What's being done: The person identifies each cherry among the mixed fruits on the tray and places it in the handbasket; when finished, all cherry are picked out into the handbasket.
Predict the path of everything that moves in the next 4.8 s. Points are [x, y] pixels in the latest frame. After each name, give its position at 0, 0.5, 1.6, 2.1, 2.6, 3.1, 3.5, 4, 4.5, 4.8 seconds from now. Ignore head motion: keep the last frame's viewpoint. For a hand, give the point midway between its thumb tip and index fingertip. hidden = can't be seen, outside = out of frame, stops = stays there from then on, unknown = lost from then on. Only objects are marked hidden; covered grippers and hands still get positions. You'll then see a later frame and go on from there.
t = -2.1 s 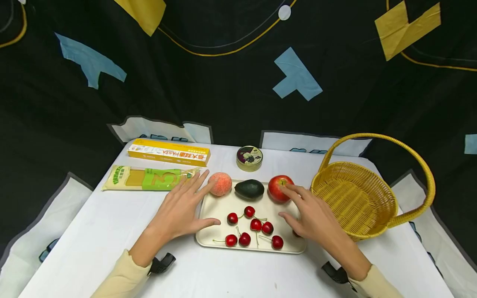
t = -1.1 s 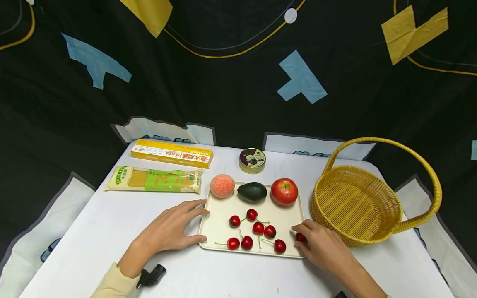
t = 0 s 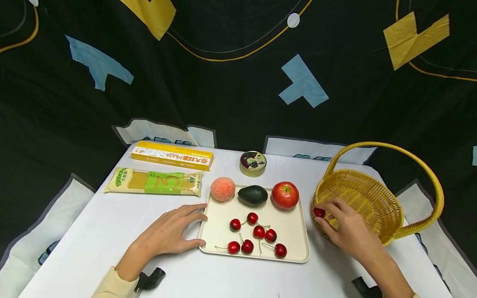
red cherry: [319, 212] [332, 208] [338, 202] stops
right hand: [309, 215] [323, 208] [327, 204] [329, 203] [326, 198] [307, 204] [290, 221] [275, 241] [274, 254] [273, 253]

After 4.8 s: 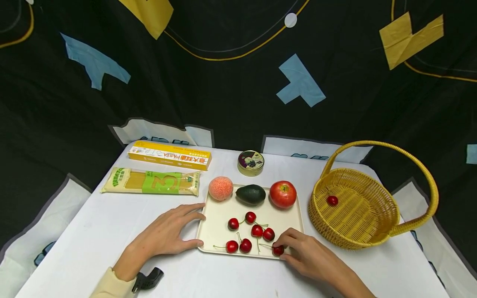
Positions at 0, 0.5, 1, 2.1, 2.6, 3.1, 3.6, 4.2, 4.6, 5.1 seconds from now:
red cherry: [278, 249] [283, 244] [307, 216] [327, 203] [329, 202] [333, 202] stops
right hand: [271, 252] [274, 246] [299, 219] [319, 204] [321, 203] [325, 202] [326, 201] [323, 196] [312, 193] [292, 202]

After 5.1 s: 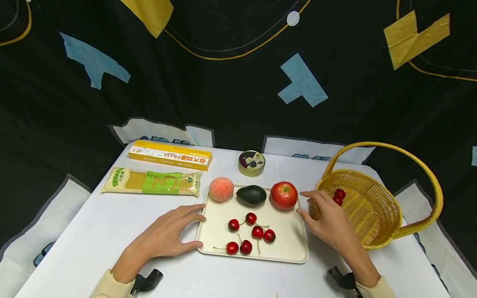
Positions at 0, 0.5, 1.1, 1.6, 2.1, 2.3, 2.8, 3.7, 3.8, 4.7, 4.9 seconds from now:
red cherry: [269, 236] [269, 236] [269, 236] [275, 232] [296, 218] [305, 213] [324, 202] [330, 202] [330, 203] stops
right hand: [293, 203] [271, 218] [262, 237] [267, 234] [287, 221] [297, 216] [316, 204] [323, 203] stops

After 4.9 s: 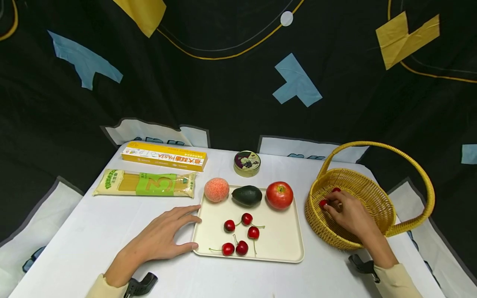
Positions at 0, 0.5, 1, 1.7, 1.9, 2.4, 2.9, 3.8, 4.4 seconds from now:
red cherry: [253, 233] [253, 233] [253, 233] [253, 233] [253, 233] [254, 235] [257, 236] [296, 224] [317, 211]
right hand: [319, 202] [310, 196] [289, 201] [259, 221] [254, 229] [248, 239] [250, 240] [286, 227] [307, 212]

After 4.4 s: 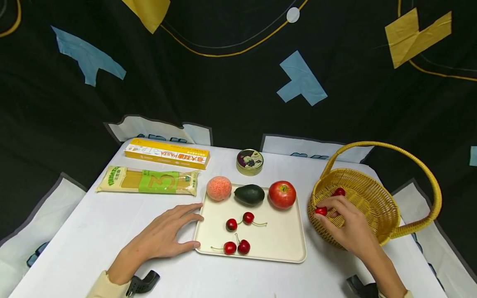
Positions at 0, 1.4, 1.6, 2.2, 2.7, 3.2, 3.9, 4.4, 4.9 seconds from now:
right hand: [310, 212] [315, 209] [315, 209] [314, 212] [314, 207] [308, 199] [269, 207] [247, 218] [242, 223]

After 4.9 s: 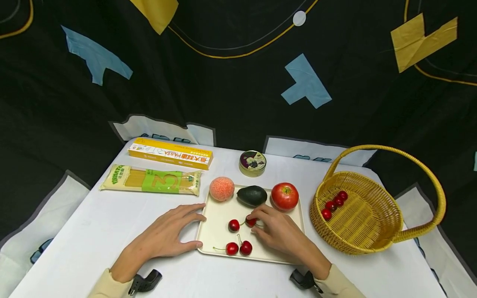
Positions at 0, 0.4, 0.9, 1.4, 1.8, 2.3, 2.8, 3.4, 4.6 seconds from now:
red cherry: [251, 221] [254, 223] [263, 221] [286, 207] [309, 198] [334, 197] [349, 198] [351, 201] [350, 205]
right hand: [244, 224] [246, 226] [255, 224] [277, 210] [302, 200] [326, 198] [340, 198] [341, 203] [333, 198]

